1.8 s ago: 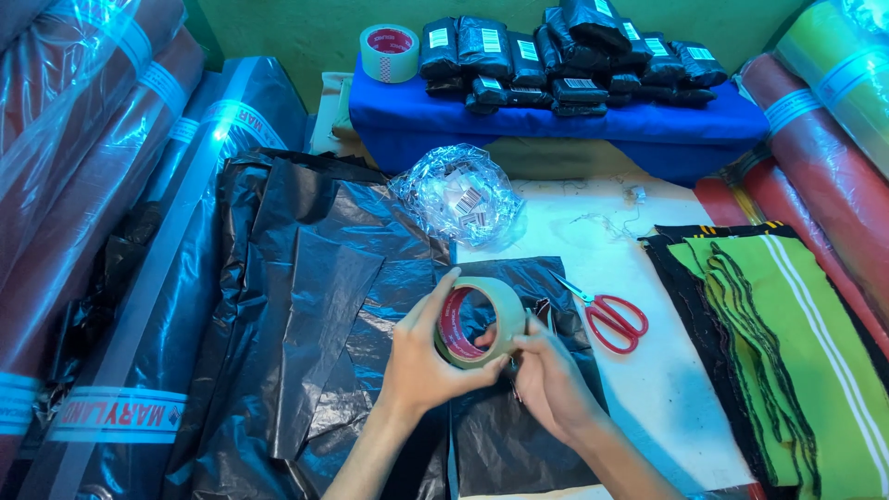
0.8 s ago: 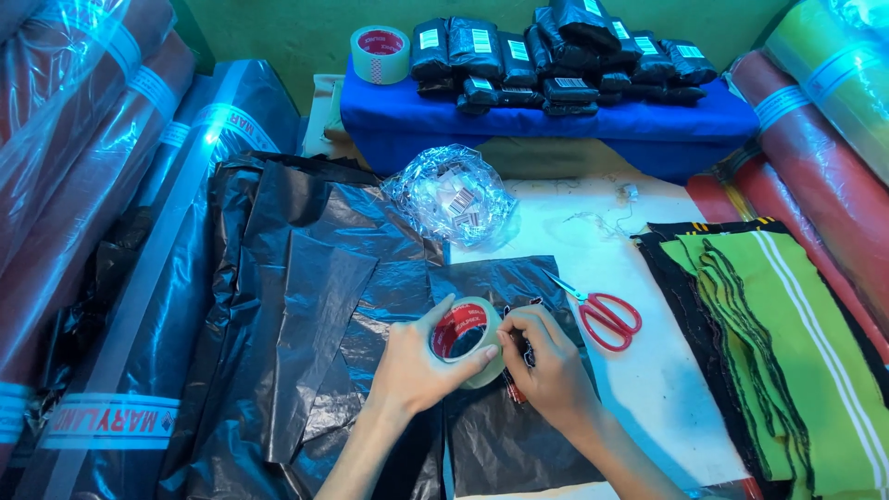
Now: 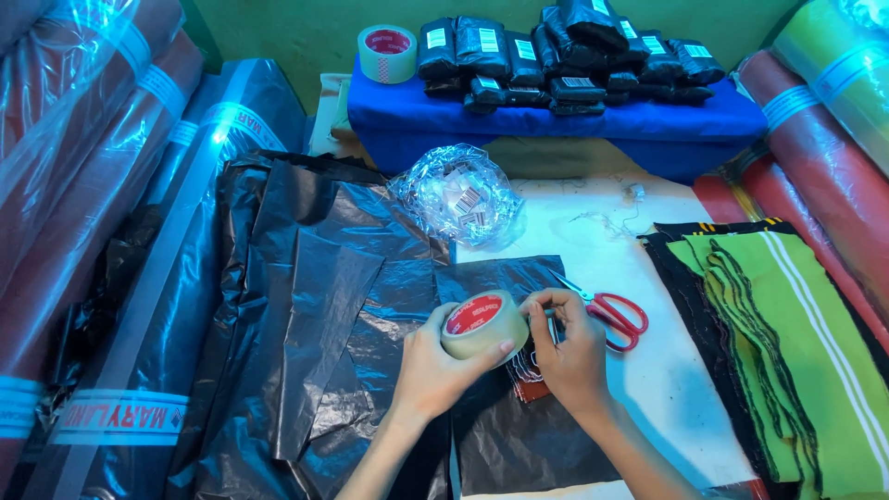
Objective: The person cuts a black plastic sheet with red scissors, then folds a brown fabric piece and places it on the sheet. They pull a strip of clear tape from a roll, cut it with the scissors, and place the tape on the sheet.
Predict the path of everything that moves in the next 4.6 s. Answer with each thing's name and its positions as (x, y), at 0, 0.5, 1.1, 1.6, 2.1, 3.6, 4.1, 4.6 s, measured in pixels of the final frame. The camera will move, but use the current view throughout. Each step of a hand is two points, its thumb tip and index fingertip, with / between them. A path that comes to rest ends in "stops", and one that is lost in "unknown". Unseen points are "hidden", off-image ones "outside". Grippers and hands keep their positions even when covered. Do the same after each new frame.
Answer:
clear tape roll with red core: (483, 328) (480, 331) (492, 354) (505, 373) (512, 372) (541, 399) (501, 359) (452, 366)
red-handled scissors: (601, 308) (601, 308) (601, 308) (601, 308) (601, 308) (583, 312) (552, 288) (539, 355)
strip of clear tape: hidden hidden hidden hidden hidden hidden (597, 326) (388, 312)
left hand: (505, 350)/(470, 317) (499, 349)/(447, 301) (519, 367)/(483, 304) (529, 395)/(487, 317) (539, 399)/(491, 341) (545, 432)/(555, 339) (500, 378)/(503, 297) (452, 386)/(464, 294)
right hand: (530, 311)/(536, 302) (522, 321)/(515, 308) (523, 320)/(527, 313) (519, 321)/(521, 321) (528, 309)/(532, 302) (595, 334)/(603, 326) (542, 313)/(547, 290) (534, 374)/(535, 358)

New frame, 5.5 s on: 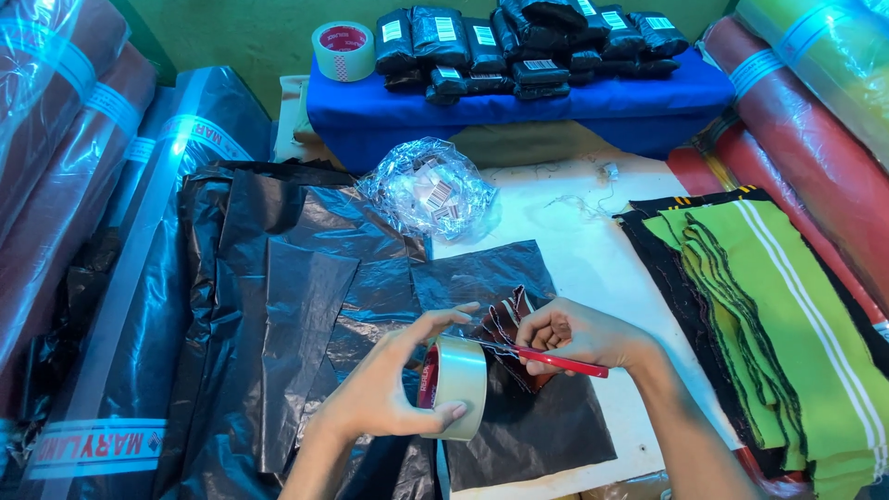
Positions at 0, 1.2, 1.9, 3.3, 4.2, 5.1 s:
clear tape roll with red core: (453, 387) (368, 311) (347, 326) stops
red-handled scissors: (535, 356) (558, 280) (564, 277) (558, 288) (468, 369) (471, 367)
strip of clear tape: (394, 272) (410, 274) (5, 5) hidden hidden (400, 286)
left hand: (458, 416)/(470, 313) (417, 310)/(376, 254) (469, 344)/(451, 284) (495, 326)/(477, 302) (389, 298)/(359, 288) (421, 312)/(373, 285)
right hand: (530, 377)/(525, 366) (561, 288)/(579, 275) (491, 315)/(486, 310) (556, 305)/(572, 296) (451, 370)/(468, 373) (449, 370)/(473, 368)

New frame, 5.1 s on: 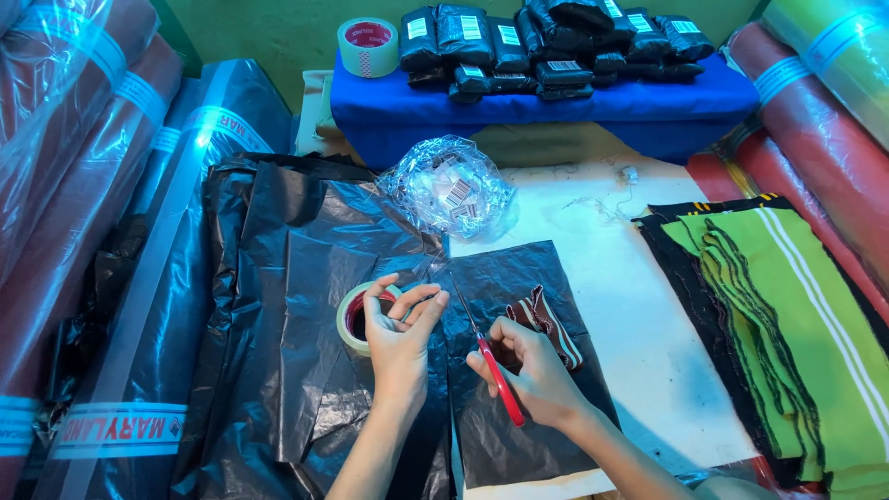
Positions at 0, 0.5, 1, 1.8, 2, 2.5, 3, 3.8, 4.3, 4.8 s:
red-handled scissors: (490, 360) (493, 360) (492, 357) (493, 355) (493, 355) (497, 355) (513, 340) (485, 377) (539, 308) (531, 309)
strip of clear tape: (421, 278) (428, 273) (431, 273) (434, 284) (431, 281) (429, 281) (418, 274) (460, 286) (444, 285) (481, 309)
left hand: (441, 304)/(394, 276) (443, 304)/(397, 274) (442, 303)/(395, 272) (434, 299)/(398, 272) (441, 301)/(399, 271) (431, 295)/(396, 269) (432, 297)/(401, 266) (467, 313)/(454, 262) (443, 294)/(437, 271) (469, 313)/(469, 290)
right hand: (468, 362)/(491, 361) (469, 357)/(493, 363) (468, 357)/(492, 364) (474, 356)/(483, 363) (474, 354)/(483, 364) (478, 351)/(482, 366) (521, 329)/(496, 359) (493, 364)/(471, 400) (537, 303)/(515, 322) (504, 316)/(508, 305)

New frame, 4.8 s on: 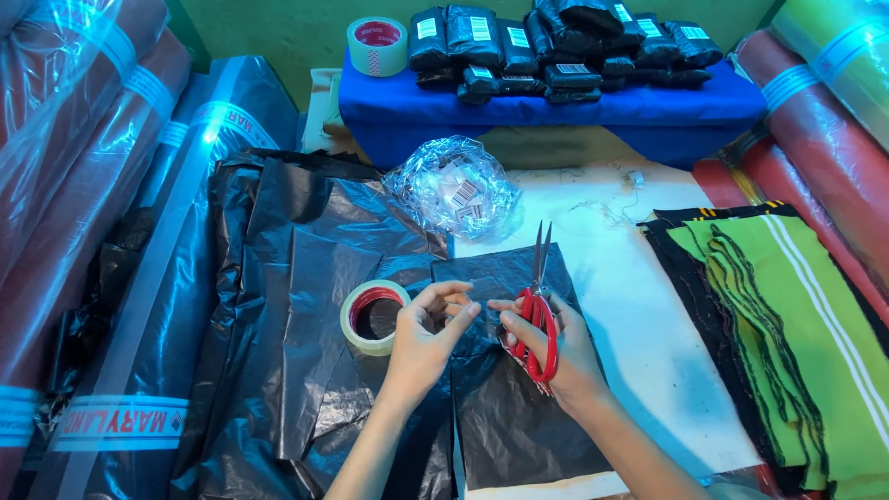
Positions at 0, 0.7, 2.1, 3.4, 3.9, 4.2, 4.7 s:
red-handled scissors: (536, 308) (517, 334) (542, 311) (516, 337) (502, 355) (502, 353) (497, 358)
strip of clear tape: (485, 307) (436, 283) (482, 316) (493, 327) (429, 275) (430, 266) (428, 260)
left hand: (473, 311)/(473, 288) (428, 283)/(432, 272) (470, 304)/(473, 294) (479, 355)/(485, 331) (425, 283)/(420, 267) (426, 289)/(421, 268) (428, 290)/(414, 264)
right hand: (508, 315)/(512, 304) (504, 322)/(505, 340) (504, 318)/(526, 303) (479, 352)/(501, 324) (475, 348)/(500, 347) (477, 345)/(498, 354) (471, 351)/(489, 363)

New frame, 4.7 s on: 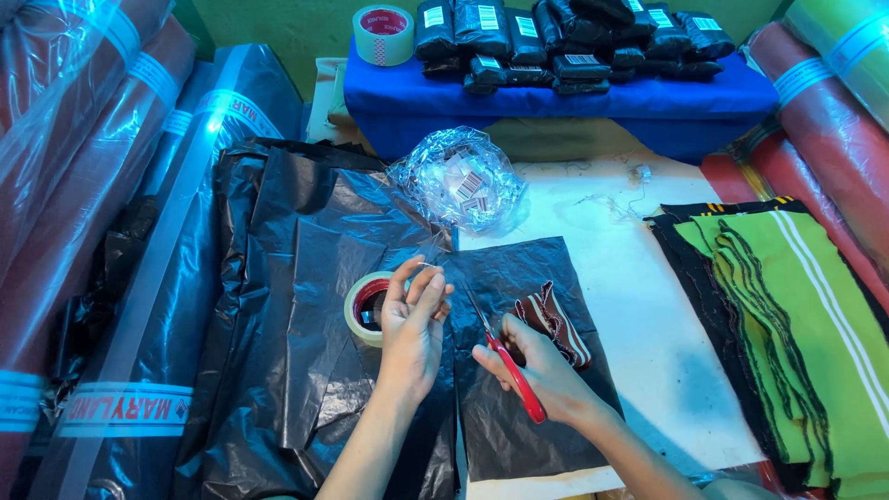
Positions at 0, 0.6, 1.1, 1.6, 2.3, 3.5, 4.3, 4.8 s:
strip of clear tape: (435, 256) (451, 261) (454, 265) (457, 265) (456, 263) (434, 269) (488, 291) (494, 289)
left hand: (435, 286)/(420, 259) (460, 297)/(444, 264) (464, 295)/(445, 262) (463, 294)/(444, 261) (463, 294)/(445, 261) (428, 280)/(419, 254) (478, 334)/(487, 292) (479, 334)/(491, 285)
right hand: (477, 347)/(495, 359) (480, 342)/(503, 355) (478, 344)/(506, 354) (477, 343)/(509, 358) (476, 343)/(506, 360) (478, 350)/(490, 361) (517, 346)/(490, 388) (525, 324)/(492, 388)

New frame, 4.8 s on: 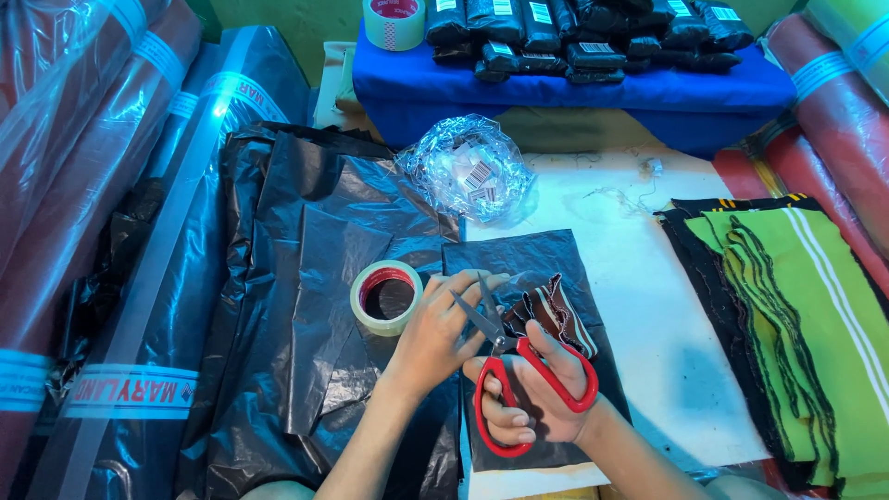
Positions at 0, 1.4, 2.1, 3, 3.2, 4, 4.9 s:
red-handled scissors: (511, 354) (520, 332) (516, 336) (517, 344) (526, 343) (516, 341) (556, 298)
strip of clear tape: (500, 282) (471, 281) (480, 286) (462, 280) (463, 281) (457, 274) (506, 294)
left hand: (483, 327)/(497, 278) (463, 284)/(458, 259) (478, 291)/(469, 265) (460, 284)/(458, 255) (449, 284)/(456, 257) (447, 272)/(446, 261) (500, 305)/(492, 282)
right hand: (531, 318)/(496, 381) (499, 321)/(505, 339) (491, 325)/(503, 342) (494, 336)/(504, 350) (508, 339)/(519, 357) (493, 329)/(511, 344) (517, 306)/(540, 286)

